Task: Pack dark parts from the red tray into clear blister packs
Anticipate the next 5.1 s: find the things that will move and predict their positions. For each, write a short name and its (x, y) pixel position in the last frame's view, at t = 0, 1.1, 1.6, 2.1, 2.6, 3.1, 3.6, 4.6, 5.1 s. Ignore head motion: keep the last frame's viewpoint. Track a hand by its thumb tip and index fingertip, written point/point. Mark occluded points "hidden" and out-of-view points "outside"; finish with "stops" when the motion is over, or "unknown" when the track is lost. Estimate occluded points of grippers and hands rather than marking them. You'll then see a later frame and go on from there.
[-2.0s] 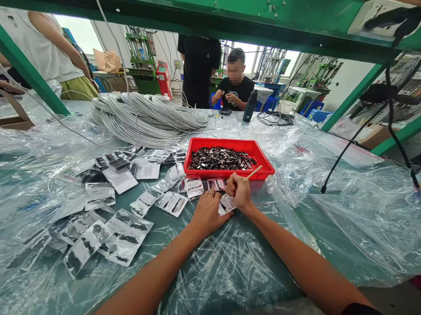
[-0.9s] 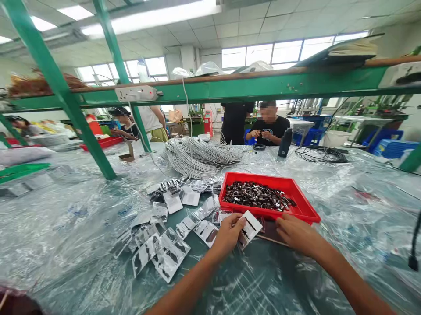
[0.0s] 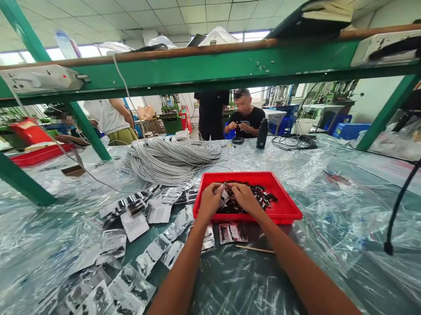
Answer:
thin wooden stick: (255, 249) (255, 249) (255, 249) (255, 249) (255, 249) (263, 253) (271, 259) (252, 220) (247, 234)
small silver blister pack: (224, 193) (223, 189) (219, 187) (205, 181) (184, 273) stops
small silver blister pack: (159, 213) (159, 213) (159, 213) (159, 213) (159, 213) (161, 215) (168, 206) (239, 261) (234, 263)
left hand: (222, 188)/(224, 187) (219, 188)/(223, 182) (221, 188)/(222, 180) (200, 181)/(204, 175) (156, 247)/(166, 236) (153, 227)/(163, 210) (168, 224)/(166, 208) (241, 279)/(234, 247) (241, 276)/(232, 256)
right hand: (231, 186)/(224, 189) (231, 192)/(220, 184) (218, 194)/(218, 184) (234, 188)/(225, 181) (251, 190)/(241, 188) (272, 247)/(263, 246) (282, 262)/(280, 268) (236, 216)/(242, 241) (225, 234)/(234, 258)

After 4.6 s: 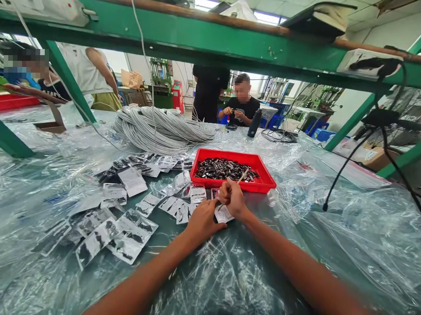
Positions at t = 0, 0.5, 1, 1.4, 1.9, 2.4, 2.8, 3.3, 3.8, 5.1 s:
thin wooden stick: (241, 179) (236, 188) (246, 184) (236, 184) (247, 184) (250, 206) stops
small silver blister pack: (224, 214) (220, 215) (224, 214) (225, 217) (225, 214) (226, 213) (225, 223) (223, 160) stops
left hand: (224, 225)/(220, 205) (224, 223)/(218, 211) (222, 226)/(219, 210) (224, 226)/(219, 212) (223, 226)/(219, 211) (225, 213)/(220, 202) (225, 216)/(223, 210) (222, 155)/(221, 155) (226, 159)/(226, 158) (225, 159)/(225, 160)
right hand: (229, 176)/(230, 195) (218, 189)/(223, 206) (228, 181)/(231, 197) (222, 194)/(232, 204) (227, 187)/(235, 200) (254, 208)/(256, 211) (243, 191)/(239, 192) (222, 159)/(222, 156) stops

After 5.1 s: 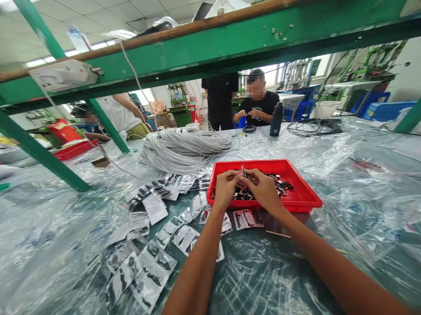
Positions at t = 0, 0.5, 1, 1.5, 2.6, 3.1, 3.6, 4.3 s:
thin wooden stick: (279, 234) (279, 234) (279, 234) (279, 234) (279, 234) hidden hidden (283, 212)
small silver blister pack: (242, 179) (240, 176) (244, 174) (222, 186) (209, 199) stops
small silver blister pack: (155, 208) (155, 208) (155, 208) (155, 208) (187, 230) outside (252, 249) (255, 253)
left hand: (243, 174)/(244, 174) (235, 174)/(236, 170) (245, 181)/(246, 170) (212, 186)/(218, 182) (203, 243)/(191, 216) outside/(257, 301) (262, 266)/(249, 239) (263, 272)/(257, 244)
right hand: (242, 177)/(240, 173) (246, 184)/(241, 175) (244, 183)/(246, 178) (253, 177)/(248, 174) unknown

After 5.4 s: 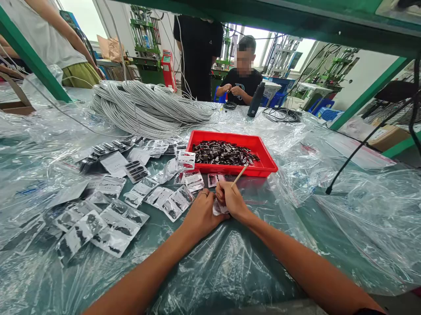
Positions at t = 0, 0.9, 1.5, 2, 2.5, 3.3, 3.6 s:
thin wooden stick: (239, 176) (233, 178) (243, 189) hidden hidden (232, 185) (232, 185)
small silver blister pack: (219, 207) (213, 201) (219, 187) (205, 144) (205, 145) (200, 144) (201, 142)
left hand: (224, 214)/(218, 203) (220, 210)/(216, 199) (215, 198)/(215, 178) (212, 138)/(210, 139) (211, 145)/(210, 145) (200, 143)/(200, 139) (204, 140)/(202, 139)
right hand: (217, 181)/(223, 197) (212, 180)/(215, 197) (244, 187)/(246, 189) (208, 148)/(206, 143) unknown

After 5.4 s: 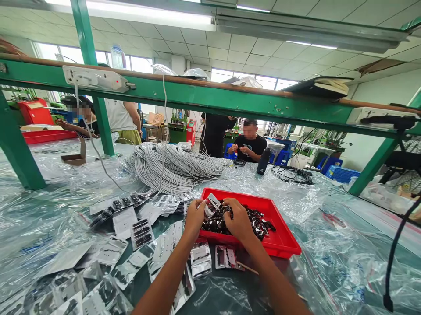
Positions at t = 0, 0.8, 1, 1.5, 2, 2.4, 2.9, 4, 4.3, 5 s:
thin wooden stick: (250, 270) (250, 270) (250, 270) (250, 270) (256, 278) (255, 280) (288, 266) (265, 274) (282, 255) (265, 261)
small silver blister pack: (212, 205) (215, 216) (212, 208) hidden hidden hidden hidden hidden hidden hidden
small silver blister pack: (142, 234) (142, 234) (142, 234) (142, 234) (142, 234) (143, 236) outside (235, 309) (245, 306) (244, 310)
left hand: (210, 199)/(207, 203) (219, 205)/(221, 209) (208, 199)/(210, 205) (174, 221)/(177, 209) (124, 245)/(130, 234) (138, 237)/(147, 222) outside/(227, 310) outside/(236, 302) outside/(236, 303) outside/(238, 297)
right hand: (227, 213)/(219, 206) (219, 206)/(218, 209) (227, 205)/(221, 204) (244, 249)/(235, 247) (267, 288)/(255, 279) (267, 288)/(256, 281) (286, 271)/(287, 273) (241, 263)/(244, 302) (251, 251)/(260, 285) (240, 265)/(250, 297)

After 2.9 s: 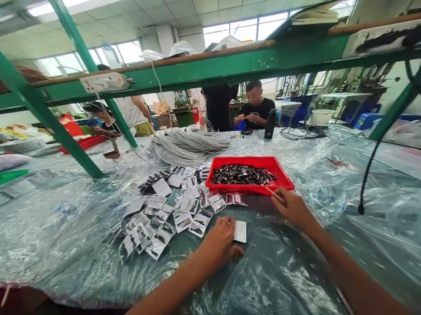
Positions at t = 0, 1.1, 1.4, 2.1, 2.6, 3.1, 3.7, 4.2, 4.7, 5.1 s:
thin wooden stick: (275, 195) (253, 197) (265, 186) (254, 192) (274, 189) (266, 182) (278, 203) stops
small silver blister pack: (239, 231) (240, 224) (247, 222) (246, 225) (252, 221) (247, 217) (229, 164) (231, 170) (228, 164) (231, 168)
left hand: (232, 242)/(233, 224) (245, 229)/(241, 221) (246, 232)/(240, 221) (248, 230)/(242, 219) (254, 227)/(248, 216) (250, 226)/(246, 214) (230, 163)/(229, 161) (227, 168)/(231, 163) (228, 162)/(229, 164) (226, 169)/(230, 166)
right hand: (274, 199)/(275, 201) (237, 195)/(241, 215) (245, 188)/(252, 206) (237, 197)/(246, 213) (252, 187)/(256, 202) (252, 191)/(261, 202) (230, 167)/(227, 163) (241, 169)/(235, 166) (227, 166)/(225, 164) (237, 172)/(229, 167)

